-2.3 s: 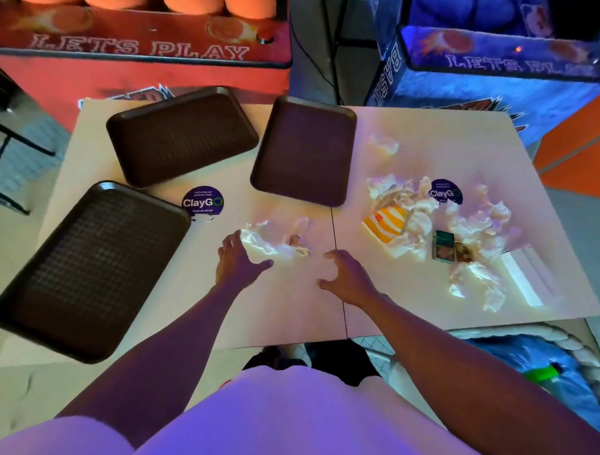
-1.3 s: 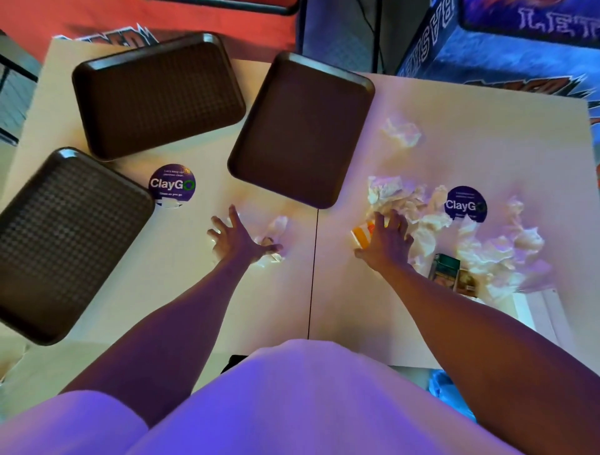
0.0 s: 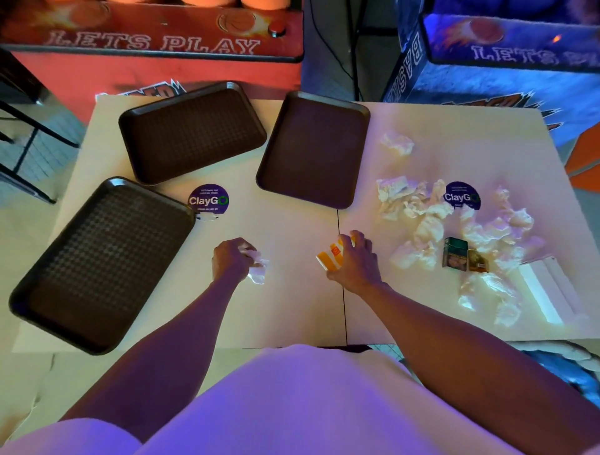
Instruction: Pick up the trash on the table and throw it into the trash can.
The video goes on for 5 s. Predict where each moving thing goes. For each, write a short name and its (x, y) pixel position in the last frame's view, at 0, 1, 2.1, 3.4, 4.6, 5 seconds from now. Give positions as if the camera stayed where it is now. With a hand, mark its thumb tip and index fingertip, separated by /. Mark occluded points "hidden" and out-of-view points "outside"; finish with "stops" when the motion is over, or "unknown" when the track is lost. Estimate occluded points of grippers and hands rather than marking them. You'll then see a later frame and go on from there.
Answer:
crumpled white tissue wad: (255, 265) (271, 292) (485, 373) (548, 418) (548, 418) hidden
orange striped paper carton: (332, 257) (362, 324) outside outside outside outside
left hand: (252, 260)/(256, 254) (268, 296)/(275, 288) (544, 405)/(546, 391) outside (426, 312)/(423, 293) (428, 292)/(422, 276)
right hand: (326, 277)/(341, 239) (344, 345)/(376, 306) outside outside (499, 370)/(519, 350) (517, 336)/(527, 302)

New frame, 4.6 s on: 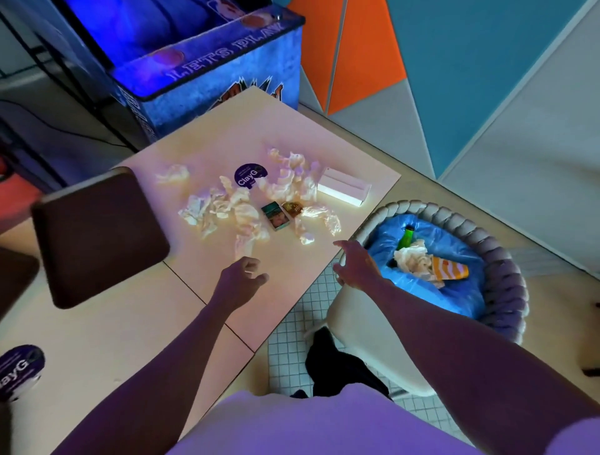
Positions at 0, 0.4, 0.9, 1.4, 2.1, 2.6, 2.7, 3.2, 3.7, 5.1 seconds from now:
small crumpled white tissue: (325, 218) (325, 218) (313, 213) (315, 231) (328, 252) (314, 259) (310, 260) (319, 260) (368, 263) (450, 276)
small crumpled white tissue: (245, 245) (245, 245) (245, 245) (245, 245) (251, 231) (239, 261) (238, 265) (257, 255) (325, 246) (439, 239)
left hand: (266, 276)/(258, 264) (261, 261)/(251, 253) (266, 259)/(255, 254) (265, 251)/(252, 247) (243, 247)/(267, 218) (222, 273)/(238, 259) (223, 274)/(236, 262) (247, 251)/(256, 242) (319, 243)/(331, 237) (439, 241)/(435, 232)
right hand: (336, 265)/(337, 242) (335, 234)/(323, 209) (338, 222)/(313, 205) (326, 222)/(317, 217) (325, 248)/(326, 240) (308, 258)/(311, 250) (303, 260)/(306, 252) (311, 260)/(317, 253) (374, 262)/(379, 255) (464, 266)/(477, 264)

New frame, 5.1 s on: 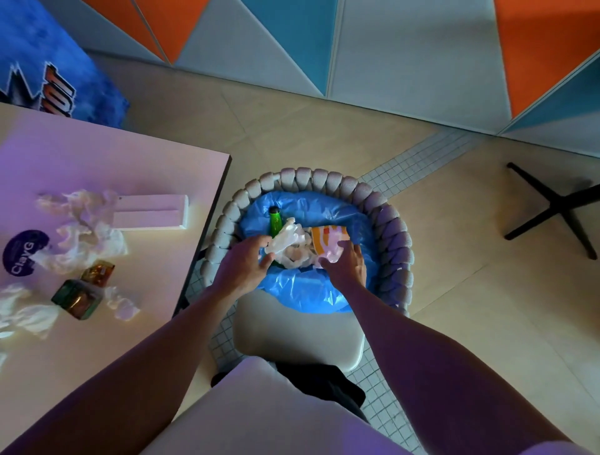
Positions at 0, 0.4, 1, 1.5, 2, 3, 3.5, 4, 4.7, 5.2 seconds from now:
green cigarette pack: (77, 299) (77, 299) (77, 299) (77, 299) (77, 299) (79, 297) (82, 297) (79, 290) (154, 260) (277, 254)
crumpled white tissue: outside outside outside outside outside outside outside outside outside (182, 255)
left hand: (274, 253)/(270, 238) (246, 279)/(247, 271) (166, 312)/(168, 306) (76, 337)/(78, 334) outside outside outside outside outside (147, 275)/(153, 248)
right hand: (321, 259)/(339, 244) (313, 275)/(319, 264) (245, 277)/(246, 269) (168, 292)/(165, 290) (73, 318)/(74, 312) (57, 325)/(46, 288) (57, 322)/(46, 290) (49, 320)/(41, 283) (128, 292)/(131, 254) (260, 283)/(275, 249)

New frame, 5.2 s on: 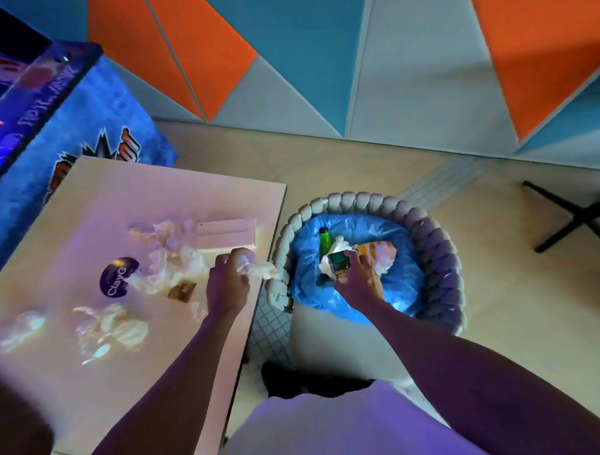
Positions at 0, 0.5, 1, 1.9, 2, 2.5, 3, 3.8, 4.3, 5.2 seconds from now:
green cigarette pack: (339, 264) (395, 266) (384, 257) (372, 258) (372, 258) (372, 258) (372, 258) hidden hidden hidden
crumpled white tissue: (257, 269) (335, 259) (346, 254) (342, 257) (342, 257) (342, 257) (342, 257) hidden hidden hidden
crumpled white tissue: (114, 330) (114, 330) (114, 330) (114, 330) (114, 330) (114, 330) (114, 330) (116, 325) (127, 324) (136, 296)
crumpled white tissue: (157, 277) (157, 277) (157, 277) (157, 277) (157, 277) (157, 277) (157, 277) (155, 280) (153, 280) (180, 275)
left hand: (243, 280)/(247, 257) (335, 264)/(334, 240) (358, 246)/(332, 226) (279, 296)/(271, 294) (265, 302)/(258, 299) (188, 328)/(187, 326) (121, 342)/(118, 337) (126, 336)/(70, 311) (108, 342)/(97, 319) (114, 312)/(111, 287)
right hand: (338, 283)/(346, 254) (393, 278)/(410, 256) (391, 267)/(407, 249) (337, 293)/(340, 282) (324, 295)/(326, 282) (253, 298)/(254, 287) (183, 307)/(185, 297) (141, 297)/(132, 277) (150, 298)/(137, 288) (178, 267)/(167, 266)

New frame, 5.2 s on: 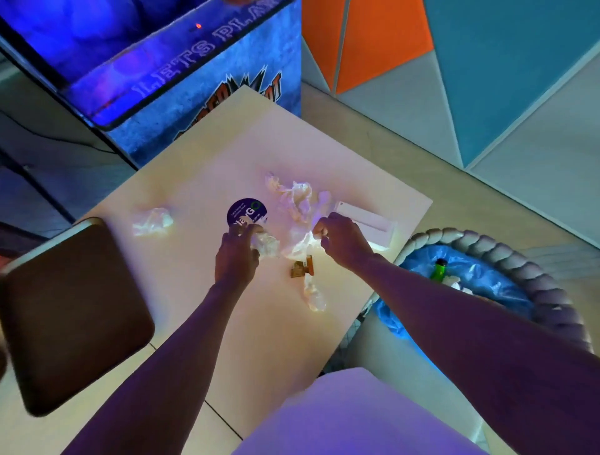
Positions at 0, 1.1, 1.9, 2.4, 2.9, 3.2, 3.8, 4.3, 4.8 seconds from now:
crumpled white tissue: (264, 244) (453, 285) (469, 301) (459, 297) (459, 297) (459, 297) hidden hidden hidden
crumpled white tissue: (305, 243) (519, 296) (514, 306) stops
long white box: (367, 224) (367, 224) (367, 224) (367, 224) (367, 224) (367, 224) (356, 222) (355, 224) (356, 238)
left hand: (255, 254)/(261, 229) (466, 292)/(487, 275) (475, 317)/(490, 292) (423, 322)/(425, 300) (342, 311)/(340, 272) (322, 307)/(322, 262) (304, 287)/(314, 258) (299, 279)/(308, 268) (296, 276)/(306, 265)
right hand: (329, 242)/(318, 236) (570, 324)/(559, 315) (555, 338)/(550, 324) (500, 317)/(493, 306) (412, 288)/(409, 273) (368, 268)/(370, 248) (347, 246)/(357, 212) (359, 246)/(361, 212) (360, 257)/(367, 228)

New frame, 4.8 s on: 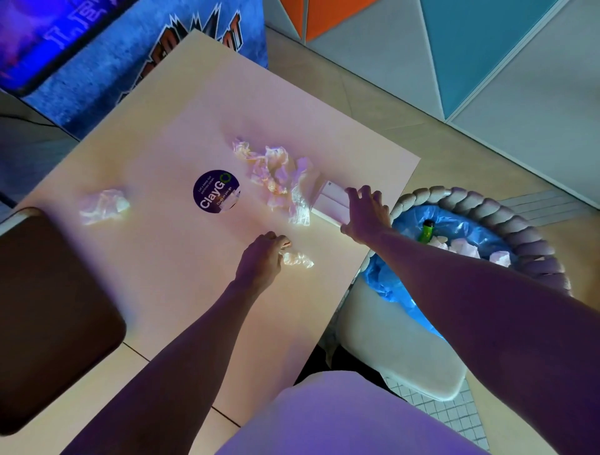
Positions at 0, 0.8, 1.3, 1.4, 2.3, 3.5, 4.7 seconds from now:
gold wrapper with small tissue: (294, 257) (338, 260) (404, 265) (417, 265) (470, 252) (453, 274) hidden
long white box: (339, 206) (383, 239) (453, 271) (465, 274) (501, 269) (480, 266) (480, 266)
left hand: (278, 255)/(288, 242) (323, 259)/(332, 243) (392, 260)/(402, 247) (405, 260)/(414, 247) (464, 256)/(455, 242) (396, 259)/(386, 252) (180, 247)/(181, 245)
right hand: (346, 228)/(351, 194) (394, 266)/(408, 228) (467, 300)/(487, 270) (478, 303)/(500, 275) (512, 289)/(538, 278) (463, 275)/(467, 264) (306, 233)/(305, 227)

